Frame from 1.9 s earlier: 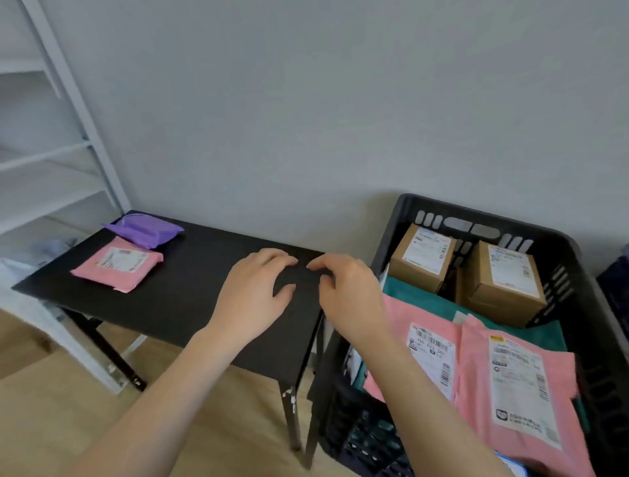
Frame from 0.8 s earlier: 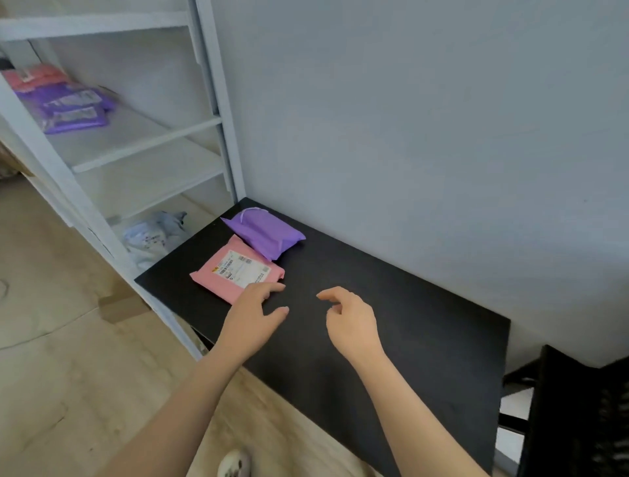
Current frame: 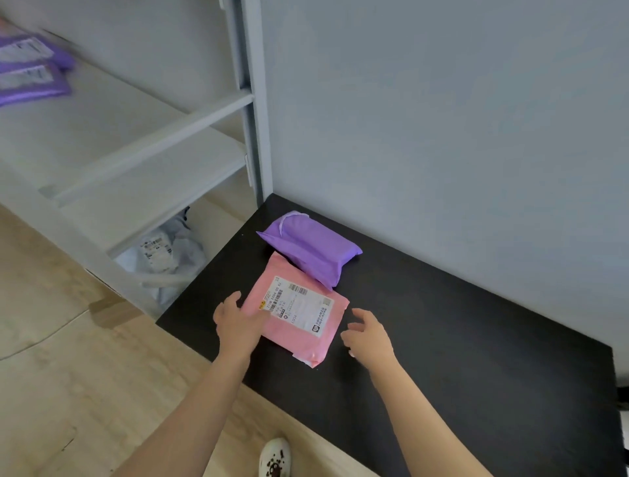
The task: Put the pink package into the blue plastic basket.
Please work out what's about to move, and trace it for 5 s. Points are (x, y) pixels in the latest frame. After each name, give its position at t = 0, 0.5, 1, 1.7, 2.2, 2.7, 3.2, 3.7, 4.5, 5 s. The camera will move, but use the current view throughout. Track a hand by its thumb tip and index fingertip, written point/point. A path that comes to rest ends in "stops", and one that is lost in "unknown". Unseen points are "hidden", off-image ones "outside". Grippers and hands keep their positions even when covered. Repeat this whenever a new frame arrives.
pink mailer package with white label: (296, 309) (289, 309) (317, 296) (467, 321) (521, 323) (544, 313) (550, 313) (533, 315) outside hidden
left hand: (267, 313)/(239, 290) (246, 305)/(234, 299) (257, 282)/(261, 269) (432, 252)/(440, 252) (487, 233)/(491, 247) (509, 305)/(503, 297) (513, 304)/(515, 299) (495, 302)/(505, 306) (611, 336)/(615, 349) unknown
right hand: (347, 336)/(353, 309) (325, 337)/(327, 328) (362, 332)/(370, 301) (509, 316)/(501, 326) (579, 321)/(572, 334) (596, 330)/(591, 341) (599, 333)/(593, 344) (573, 345)/(546, 358) outside unknown

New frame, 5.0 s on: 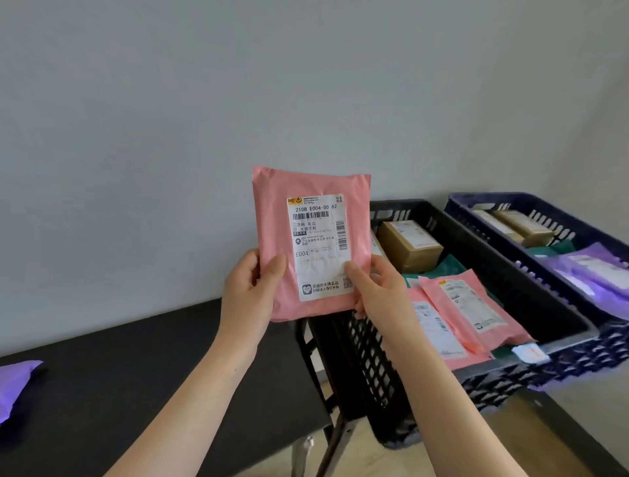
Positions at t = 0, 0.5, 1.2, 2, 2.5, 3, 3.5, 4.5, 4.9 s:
pink mailer package with white label: (313, 244) (527, 258) (600, 229) (575, 282) (563, 293) (554, 298) (555, 300) (553, 283) (553, 283)
left hand: (284, 253)/(287, 259) (517, 257)/(495, 236) (577, 219)/(576, 195) (587, 297)/(545, 257) (580, 312)/(538, 262) (558, 311)/(528, 267) (554, 309)/(526, 267) (542, 236)/(532, 227) (508, 256)/(496, 244)
right hand: (348, 260)/(349, 264) (559, 268)/(550, 273) outside/(623, 242) (603, 288)/(578, 247) (590, 310)/(551, 260) (583, 312)/(541, 264) (583, 314)/(541, 266) (555, 241)/(533, 232) (528, 249)/(507, 242)

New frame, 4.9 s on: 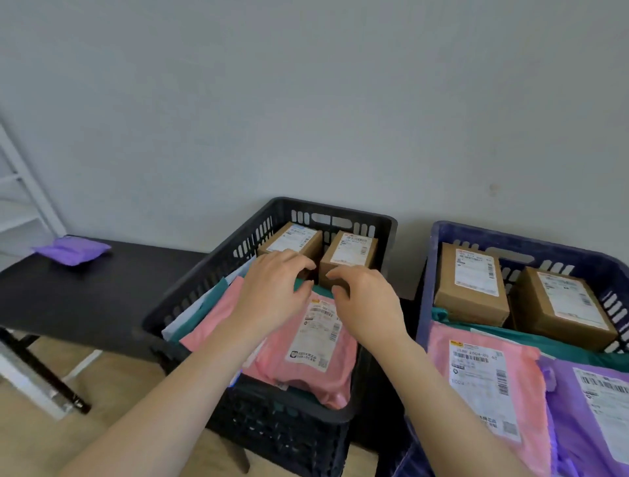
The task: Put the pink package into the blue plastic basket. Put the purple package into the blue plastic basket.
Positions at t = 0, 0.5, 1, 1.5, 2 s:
left hand: (311, 277)/(317, 262) (180, 260)/(187, 246) (83, 269)/(85, 241) (56, 273)/(52, 244) (67, 254)/(72, 239)
right hand: (337, 279)/(326, 264) (199, 252)/(193, 246) (100, 258)/(100, 250) (73, 260)/(74, 247) (91, 245)/(92, 239)

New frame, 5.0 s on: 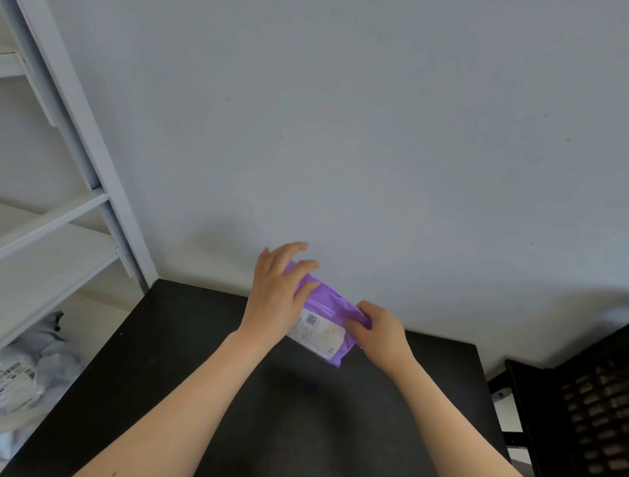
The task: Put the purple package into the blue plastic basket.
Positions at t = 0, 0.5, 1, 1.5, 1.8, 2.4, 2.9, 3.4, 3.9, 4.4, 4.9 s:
purple mailer package with white label: (314, 315) (337, 316) (346, 319) (349, 323) (353, 325) (462, 338) outside outside hidden hidden hidden
left hand: (315, 276)/(314, 266) (326, 307)/(325, 306) (335, 327)/(330, 306) (338, 327)/(331, 306) (342, 329)/(334, 307) (424, 320)/(420, 311) (561, 297)/(561, 288) outside outside outside outside
right hand: (350, 320)/(352, 325) (372, 323)/(365, 320) (365, 334)/(367, 333) (367, 338)/(371, 336) (370, 338)/(372, 338) (455, 336)/(442, 338) (620, 330)/(607, 332) outside outside unknown

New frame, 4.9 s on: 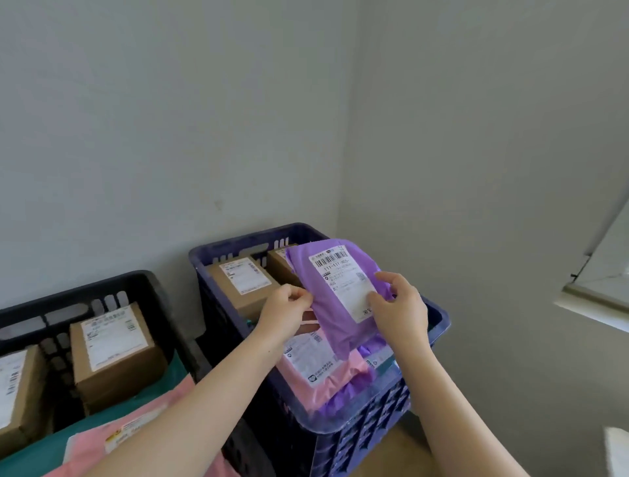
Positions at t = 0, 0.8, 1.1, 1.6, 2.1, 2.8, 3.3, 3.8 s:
purple mailer package with white label: (341, 293) (364, 309) (361, 312) (365, 326) (361, 321) (363, 330) (366, 319) (367, 305)
left hand: (308, 292)/(312, 294) (340, 307)/(340, 312) (341, 306)/(332, 287) (349, 344)/(309, 302) (330, 325)/(304, 303) (341, 358)/(313, 309) (344, 345)/(316, 303) (279, 328)/(264, 301)
right hand: (376, 292)/(374, 271) (392, 280)/(381, 275) (363, 317)/(352, 282) (356, 324)/(362, 295) (364, 311)/(346, 286) (374, 345)/(340, 308) (372, 340)/(341, 300) (297, 328)/(273, 299)

